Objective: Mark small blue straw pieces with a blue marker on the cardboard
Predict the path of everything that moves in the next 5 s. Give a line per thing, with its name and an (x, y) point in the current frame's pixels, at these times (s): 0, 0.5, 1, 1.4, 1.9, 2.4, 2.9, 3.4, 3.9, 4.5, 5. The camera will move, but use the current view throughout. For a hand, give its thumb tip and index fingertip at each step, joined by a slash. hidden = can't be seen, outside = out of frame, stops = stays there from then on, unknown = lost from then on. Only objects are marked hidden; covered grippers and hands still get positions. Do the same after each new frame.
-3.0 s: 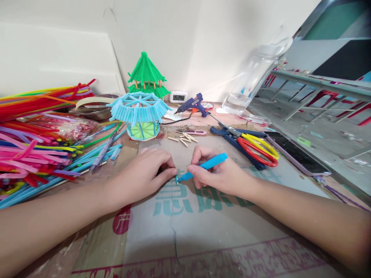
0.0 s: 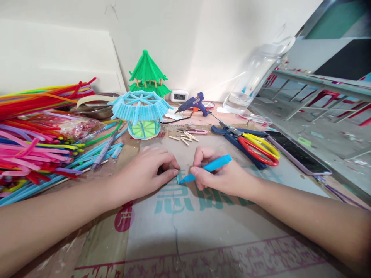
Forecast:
blue marker: (206, 169) (206, 167) (206, 161) (204, 162) (206, 161) (205, 163) (204, 164) (205, 162) stops
left hand: (179, 171)/(175, 173) (180, 182)/(176, 168) stops
right hand: (186, 176)/(197, 172) (186, 173)/(197, 170) (189, 161)/(198, 162) (187, 162)/(196, 164) (188, 163)/(197, 163) (187, 163)/(197, 162) (186, 166)/(197, 165) (186, 163)/(197, 161) (187, 160)/(198, 162) stops

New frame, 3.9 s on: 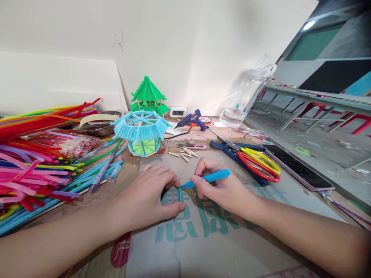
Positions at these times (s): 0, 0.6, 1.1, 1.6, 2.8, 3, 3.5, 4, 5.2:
blue marker: (206, 179) (206, 180) (206, 180) (206, 181) (221, 159) (220, 161) (220, 158) (211, 165) (209, 179)
small blue-colored stick: (180, 194) (180, 194) (180, 194) (179, 194) hidden hidden (154, 170) stops
left hand: (183, 206)/(178, 191) (181, 205)/(177, 191) (181, 205)/(175, 192) (181, 208)/(174, 193) (154, 166)/(173, 160) (178, 159)/(181, 161) (177, 195)/(183, 189) (175, 203)/(186, 193) (172, 201)/(184, 193)
right hand: (188, 179)/(199, 181) (190, 177)/(199, 181) (190, 178)/(199, 182) (190, 180)/(199, 182) (207, 149)/(213, 159) (206, 152)/(214, 160) (207, 150)/(214, 159) (200, 161)/(200, 160) (200, 196)/(197, 195)

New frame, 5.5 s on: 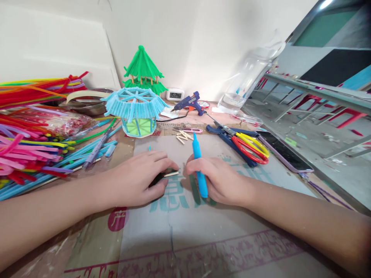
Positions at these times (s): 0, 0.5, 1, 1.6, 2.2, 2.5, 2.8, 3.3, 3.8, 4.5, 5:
blue marker: (199, 164) (197, 166) (203, 161) (200, 165) (205, 164) (208, 153) (205, 151) (196, 167) (203, 162) (201, 163) (205, 164)
small wooden stick: (171, 175) (171, 175) (171, 174) (171, 174) (172, 175) (171, 175) (172, 177) (175, 179) (184, 179) (172, 179) (174, 178)
left hand: (165, 178)/(178, 172) (165, 180)/(176, 174) (165, 180)/(179, 173) (167, 180)/(177, 173) (166, 180)/(178, 173) (162, 178)/(183, 174) (171, 176)/(177, 173) (175, 183)/(168, 187) (179, 191)/(169, 177) (174, 188)/(171, 175) (175, 187)/(170, 174)
right hand: (192, 177)/(187, 177) (192, 178)/(183, 180) (197, 177)/(191, 176) (198, 178)/(188, 182) (200, 176)/(194, 179) (195, 165)/(200, 164) (189, 163)/(196, 160) (184, 185)/(189, 179) (186, 179)/(193, 173) (186, 179)/(186, 173) (188, 164)/(190, 167)

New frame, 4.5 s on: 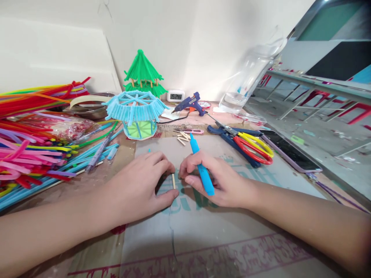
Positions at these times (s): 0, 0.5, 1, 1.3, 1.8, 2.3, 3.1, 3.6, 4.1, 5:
blue marker: (201, 164) (206, 165) (202, 167) (203, 169) (202, 167) (204, 174) (202, 169) (204, 177) stops
left hand: (175, 190)/(172, 177) (176, 189)/(172, 176) (177, 189)/(172, 176) (176, 189)/(172, 175) (176, 189)/(172, 175) (177, 189)/(172, 176) (176, 172)/(174, 174) stops
right hand: (186, 181)/(187, 175) (189, 166)/(191, 169) (185, 168)/(187, 172) (186, 171)/(189, 175) (185, 168)/(188, 172) (187, 179)/(190, 182) (185, 172)/(189, 176) (187, 182)/(191, 185) stops

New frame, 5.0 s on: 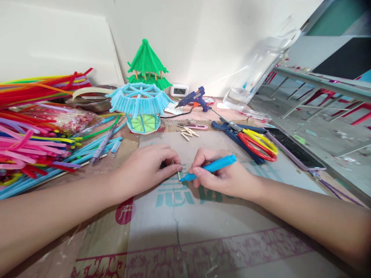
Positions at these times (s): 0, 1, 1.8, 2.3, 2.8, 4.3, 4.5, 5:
blue marker: (209, 168) (210, 170) (206, 161) (208, 164) (209, 166) (211, 168) (210, 166) (208, 160)
left hand: (181, 166)/(177, 169) (181, 167)/(178, 169) (180, 182)/(177, 169) stops
right hand: (192, 173)/(196, 176) (192, 175)/(197, 178) (190, 163)/(193, 166) (191, 166)/(195, 170) (192, 167)/(197, 172) (193, 173)/(199, 176) (193, 168)/(198, 171) (192, 160)/(197, 164)

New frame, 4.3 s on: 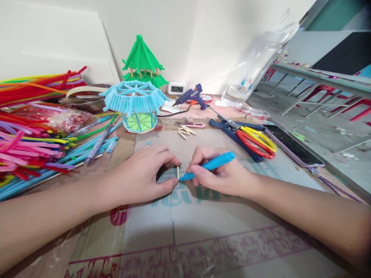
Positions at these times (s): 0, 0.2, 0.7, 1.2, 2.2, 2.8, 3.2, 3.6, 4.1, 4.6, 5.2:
blue marker: (208, 167) (207, 164) (205, 158) (205, 159) (205, 163) (204, 157) (203, 158) (205, 159) (204, 160) (204, 157) (202, 156)
right hand: (189, 172)/(195, 175) (189, 167)/(194, 170) (188, 159)/(193, 163) (188, 161)/(193, 165) (188, 163)/(193, 168) (187, 157)/(192, 163) (186, 158)/(190, 164) (187, 160)/(192, 165) (186, 161)/(193, 165) (186, 160)/(193, 164) (185, 157)/(190, 162)

